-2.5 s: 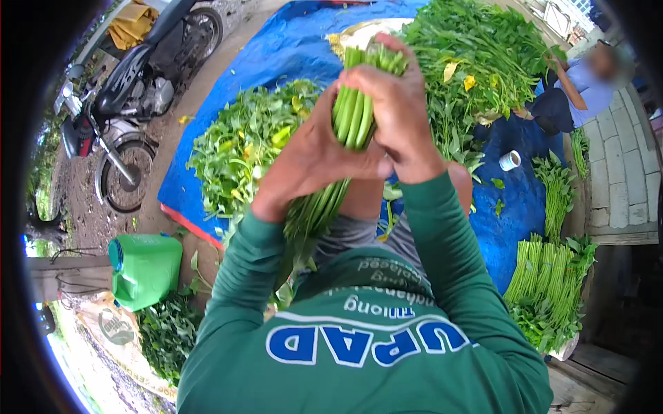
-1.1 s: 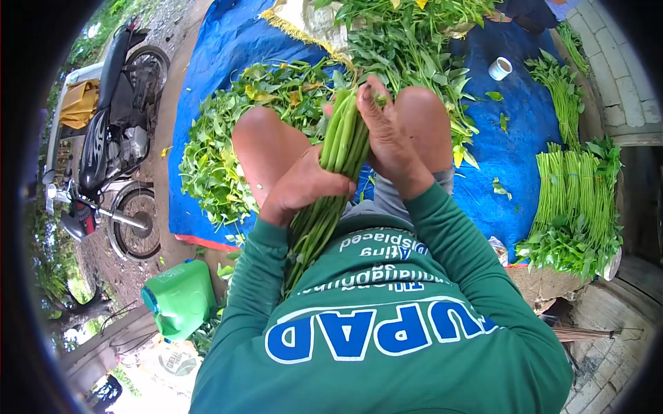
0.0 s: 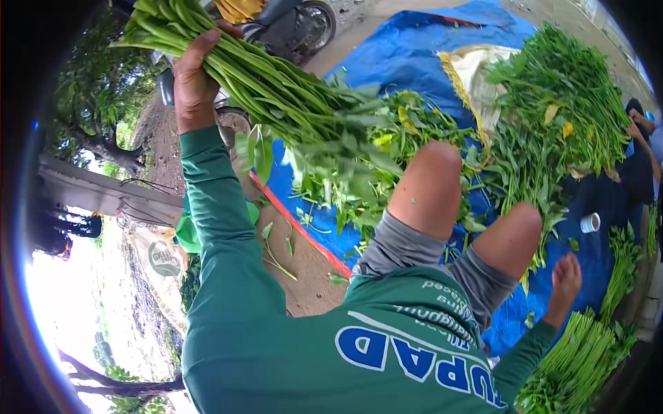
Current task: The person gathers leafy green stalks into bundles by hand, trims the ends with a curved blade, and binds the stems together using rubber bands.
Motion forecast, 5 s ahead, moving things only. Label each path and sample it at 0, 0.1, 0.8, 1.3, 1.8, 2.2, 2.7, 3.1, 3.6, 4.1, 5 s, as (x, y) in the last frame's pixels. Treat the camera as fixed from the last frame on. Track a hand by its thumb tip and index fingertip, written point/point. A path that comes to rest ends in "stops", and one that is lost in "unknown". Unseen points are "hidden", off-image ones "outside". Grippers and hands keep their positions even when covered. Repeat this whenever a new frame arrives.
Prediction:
bundle of leafy green stalks: (271, 91) (259, 88) (477, 275) (502, 282) (513, 287) (491, 283) (484, 269) (497, 267) (501, 268) (483, 278) (504, 274)
orange rubber band: hidden hidden hidden hidden hidden hidden hidden hidden hidden (513, 255) (559, 246)
left hand: (210, 33)/(228, 25) (194, 35)/(205, 24) (500, 267)/(495, 257) (514, 281)/(509, 274) (518, 297)/(514, 292) (493, 291)/(500, 280) (530, 266)/(534, 240) (528, 213)/(523, 238) (524, 236)/(516, 235) (513, 255)/(509, 248) (528, 229)/(508, 249)
right hand: (569, 259)/(569, 253) (560, 272)/(560, 269) (476, 373)/(476, 374) (495, 368)/(494, 367) (536, 338)/(537, 327) (529, 263)/(544, 239) (518, 250)/(522, 236) (528, 262)/(535, 240) (514, 270)/(524, 255) (524, 307)/(522, 291) (570, 263)/(578, 244)

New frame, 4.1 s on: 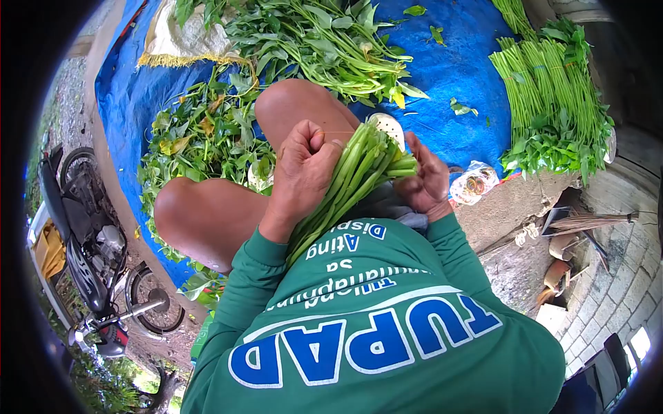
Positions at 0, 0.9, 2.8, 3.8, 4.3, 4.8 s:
bundle of leafy green stalks: (340, 195) (329, 207) (290, 230) (302, 218) (281, 223) (230, 254)
orange rubber band: (340, 134) (333, 110) (298, 187) (315, 169) (291, 174) (227, 210)
left hand: (333, 143)/(317, 149) (285, 137)/(300, 179) (320, 220)/(300, 167) (323, 202)/(295, 169) (304, 212)/(302, 167) (249, 259)/(267, 201)
right hand: (424, 145)/(402, 132) (363, 134)/(329, 101) (358, 126)/(339, 106) (341, 114)/(345, 113) (336, 70)/(324, 60) (235, 130)/(232, 91)

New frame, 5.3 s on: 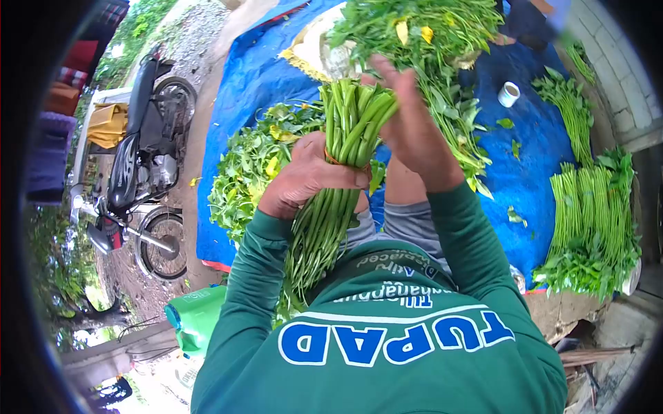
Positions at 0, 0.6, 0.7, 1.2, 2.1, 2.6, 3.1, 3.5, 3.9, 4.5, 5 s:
bundle of leafy green stalks: (328, 202) (287, 192) (251, 180) outside (346, 223) (363, 213) (372, 209) (374, 212) (383, 207) (390, 208) (399, 225)
orange rubber band: (345, 164) (287, 135) (265, 123) hidden (365, 186) (381, 186) (390, 184) (395, 186) (403, 191) (416, 199) (422, 212)
left hand: (360, 181)/(366, 152) (308, 148)/(317, 122) (252, 135)/(300, 104) unknown
right hand: (375, 105)/(385, 68) (329, 105)/(338, 109) (277, 79)/(283, 68) unknown

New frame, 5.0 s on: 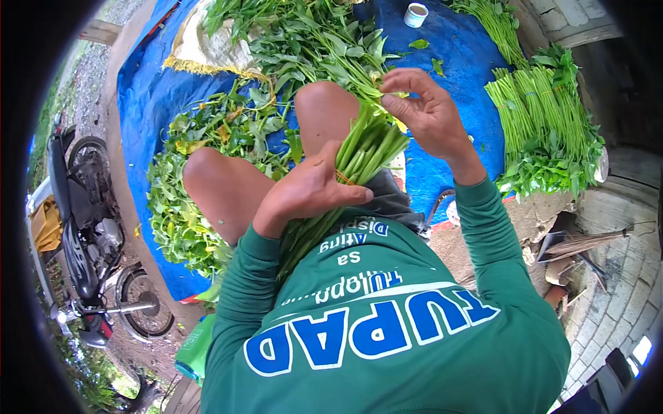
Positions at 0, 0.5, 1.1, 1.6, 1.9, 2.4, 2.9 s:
bundle of leafy green stalks: (326, 205) (326, 200) (286, 203) (299, 208) (257, 224) hidden hidden
orange rubber band: (347, 180) (345, 174) (296, 157) (303, 165) (245, 170) hidden hidden
left hand: (367, 197)/(354, 147) (358, 200)/(350, 163) (313, 193)/(322, 163) (297, 193)/(321, 165) (275, 197)/(261, 164) unknown
right hand: (378, 110)/(379, 99) (368, 141)/(367, 135) (372, 141)/(366, 99) (287, 134)/(288, 108) (238, 147)/(250, 77) (409, 119)/(412, 119) (371, 73)/(362, 28)

